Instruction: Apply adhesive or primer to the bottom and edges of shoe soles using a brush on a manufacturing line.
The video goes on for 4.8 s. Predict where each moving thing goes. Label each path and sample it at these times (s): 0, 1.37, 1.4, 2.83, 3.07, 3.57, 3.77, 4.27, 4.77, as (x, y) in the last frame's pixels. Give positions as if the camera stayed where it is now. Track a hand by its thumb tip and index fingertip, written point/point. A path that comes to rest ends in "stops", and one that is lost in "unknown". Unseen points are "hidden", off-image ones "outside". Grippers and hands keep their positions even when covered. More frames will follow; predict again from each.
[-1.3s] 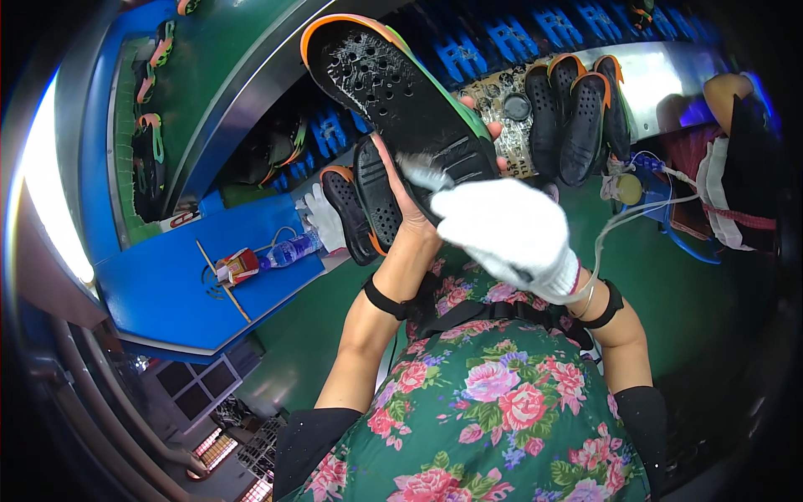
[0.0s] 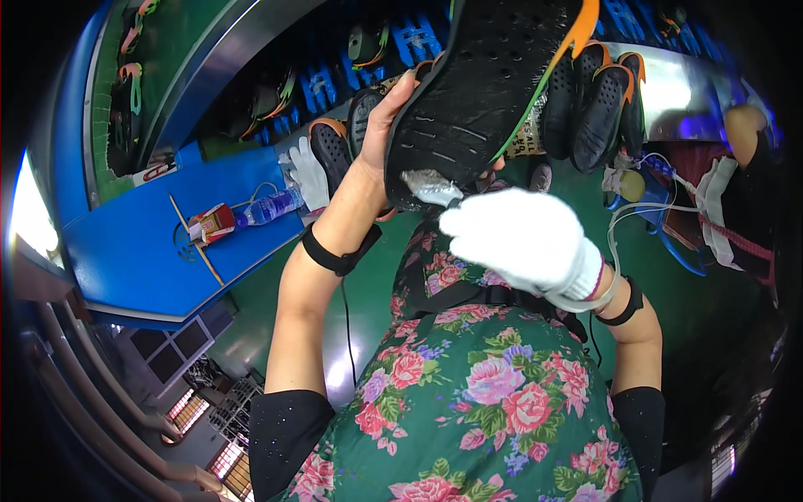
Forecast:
glue brush with feed tube: (449, 197) (528, 160) (535, 162) (565, 214) (543, 206) (558, 208) (586, 216) (623, 226) (627, 218)
black sole with orange and green trim: (483, 88) (123, 108) stops
black sole with orange and green trim: hidden hidden hidden (183, 48) (187, 1) outside outside stops
black sole with orange and green trim: (631, 100) (631, 100) (631, 100) (631, 100) (631, 100) (631, 100) (631, 100) (613, 83) outside
left hand: (395, 68)/(485, 77) (136, 134)/(160, 103) (137, 141)/(158, 115) (171, 92)/(186, 54) (161, 21)/(169, 26) outside/(160, 15) (260, 15)/(215, 10) (601, 142)/(617, 127) (515, 62)/(526, 35)
right hand: (480, 246)/(456, 244) (561, 173)/(556, 151) (563, 175)/(559, 154) (600, 226)/(605, 211) (577, 212)/(579, 194) (587, 216)/(588, 197) (608, 227)/(616, 210) (640, 239)/(649, 228) (644, 230)/(651, 217)

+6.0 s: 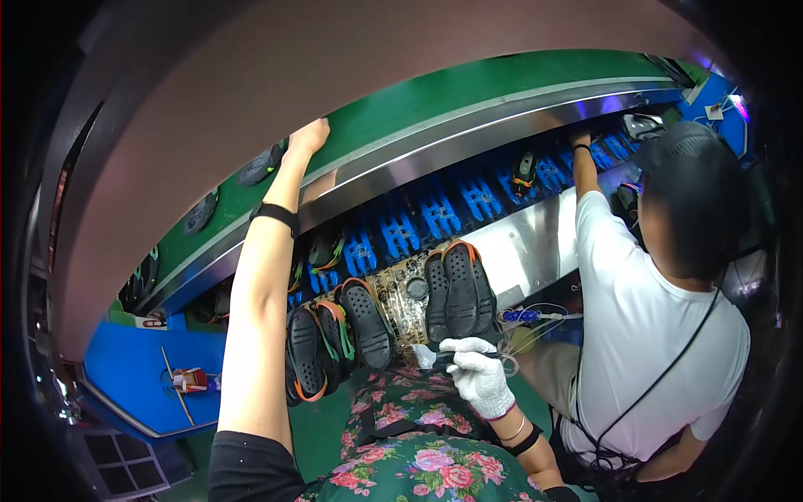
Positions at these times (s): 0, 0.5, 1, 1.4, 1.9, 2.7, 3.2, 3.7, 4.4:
glue brush with feed tube: (439, 359) (462, 358) (380, 346) (374, 345) (365, 349) (355, 323) (334, 356) (345, 344) (344, 365)
black sole with orange and green trim: hidden (296, 251) (378, 371) (381, 357) (368, 358) (372, 352) (365, 339) (354, 329) (329, 313)
left hand: (313, 120)/(313, 101) (224, 249)/(217, 233) (338, 314)/(376, 317) (338, 338)/(404, 348) (320, 348)/(381, 342) (323, 338)/(382, 327) (324, 340)/(378, 321) (308, 322)/(369, 313) (284, 315)/(360, 321)
right hand: (459, 358)/(459, 346) (482, 360)/(486, 348) (410, 349)/(403, 331) (394, 353)/(388, 331) (383, 359)/(374, 340) (365, 365)/(349, 351) (360, 375)/(346, 366) (360, 385)/(343, 375) (360, 401)/(342, 391)

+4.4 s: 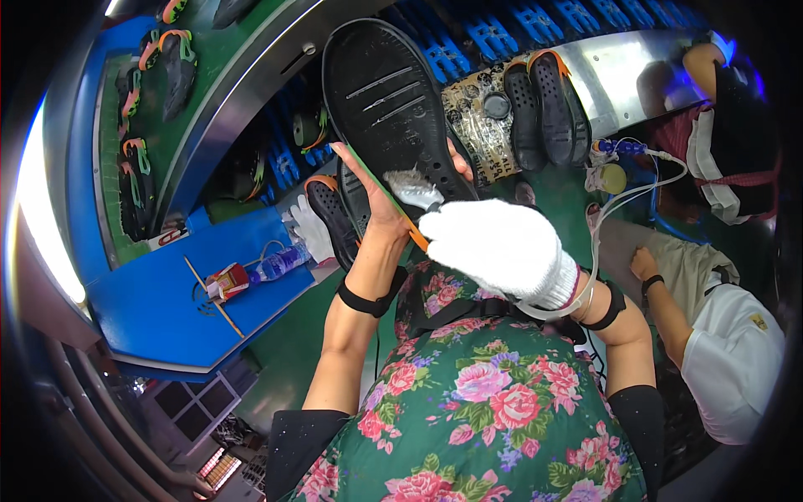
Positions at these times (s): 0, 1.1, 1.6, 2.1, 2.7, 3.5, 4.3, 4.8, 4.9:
glue brush with feed tube: (433, 203) (447, 210) (452, 216) (467, 212) (445, 260) (474, 206) (478, 132) (467, 171) (486, 143)
black sole with orange and green trim: (395, 132) (360, 122) (361, 118) (385, 117) (457, 153) (440, 189) (484, 180) (462, 170) (457, 165)
left hand: (326, 151)/(444, 137) (294, 156)/(407, 110) (287, 162)/(409, 113) (302, 153)/(421, 98) (368, 118)/(471, 129) (404, 190)/(435, 182) (440, 179)/(492, 169) (421, 172)/(483, 164) (418, 166)/(479, 155)
right hand: (461, 256)/(435, 243) (474, 254)/(462, 239) (482, 259)/(467, 250) (488, 251)/(483, 243) (480, 282)/(463, 281) (495, 243)/(482, 226) (495, 204)/(469, 180) (504, 212)/(494, 200) (506, 210)/(494, 197)

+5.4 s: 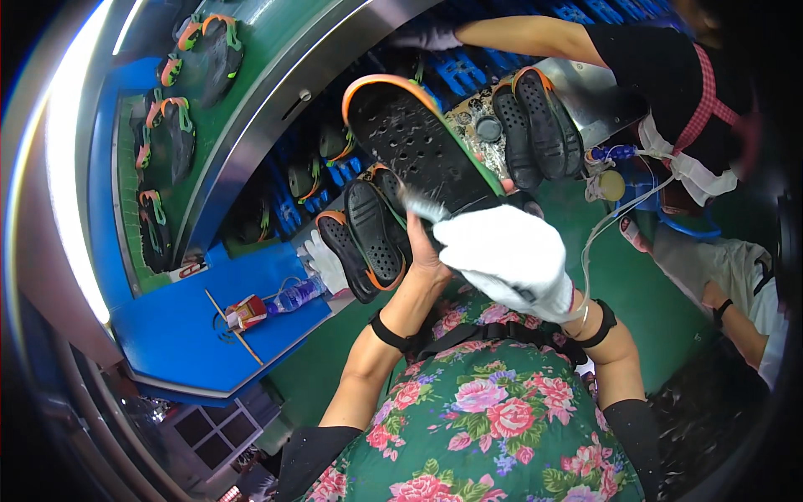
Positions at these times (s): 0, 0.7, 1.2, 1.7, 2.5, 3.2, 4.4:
glue brush with feed tube: (440, 215) (410, 271) (420, 241) (414, 278) (434, 263) (515, 230) (528, 203)
black sole with orange and green trim: (424, 161) (361, 186) (361, 180) (388, 163) (442, 154) (423, 178) (257, 20)
left hand: (396, 185)/(466, 156) (332, 202)/(416, 155) (321, 206)/(402, 153) (319, 180)/(416, 135) (381, 156)/(448, 151) (350, 204)/(455, 175) outside
right hand: (471, 260)/(454, 248) (455, 298)/(430, 280) (454, 285)/(432, 277) (455, 312)/(431, 300) (465, 288)/(459, 283) (538, 244)/(539, 231) (551, 209)/(539, 195)

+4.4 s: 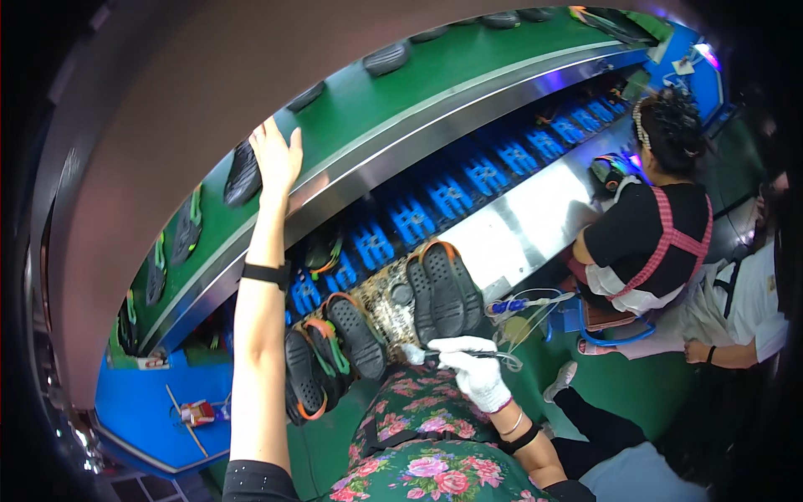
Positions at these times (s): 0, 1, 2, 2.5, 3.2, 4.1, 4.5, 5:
glue brush with feed tube: (429, 356) (410, 352) (370, 298) (371, 323) (360, 337) (357, 355) (358, 365) (366, 363)
black sole with orange and green trim: hidden (315, 344) (383, 341) (391, 348) (369, 334) (336, 309) (320, 304) (316, 298)
left hand: (296, 133)/(261, 103) (261, 284)/(279, 282) (325, 331)/(379, 313) (335, 342)/(387, 316) (323, 327)/(373, 307) (281, 317)/(361, 297) (267, 317)/(346, 281) (259, 320)/(341, 286)
right hand: (448, 360)/(439, 350) (439, 357)/(436, 341) (393, 333)/(379, 316) (389, 365)/(368, 354) (381, 379)/(363, 369) (380, 392)/(362, 383) (385, 394)/(371, 389) (388, 391)/(380, 386)

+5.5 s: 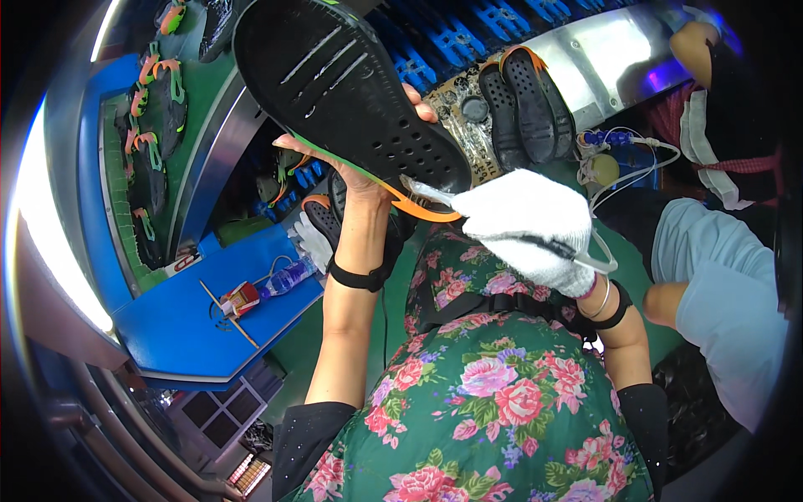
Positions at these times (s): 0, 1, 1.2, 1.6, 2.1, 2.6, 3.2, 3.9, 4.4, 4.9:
glue brush with feed tube: (448, 198) (451, 187) (455, 204) (458, 199) (443, 204) (483, 185) (447, 254) (466, 176) (467, 173) (467, 102)
black sole with orange and green trim: (351, 103) (368, 106) (365, 108) (361, 102) (389, 103) (395, 97) (453, 116) (449, 161) (446, 160) (465, 160)
left hand: (270, 160)/(390, 83) (294, 139)/(412, 90) (295, 136)/(410, 91) (330, 108)/(417, 93) (299, 132)/(424, 83) (305, 118)/(422, 66) (353, 89)/(475, 89) (422, 142)/(458, 146) (387, 171)/(444, 152) (406, 169)/(477, 137)
right hand: (482, 236)/(478, 221) (484, 227)/(475, 217) (485, 234)/(480, 220) (491, 240)/(482, 227) (485, 245)/(471, 240) (512, 220)/(503, 208) (492, 274)/(477, 268) (497, 196)/(491, 185) (497, 211)/(484, 199) (500, 168)/(475, 150)

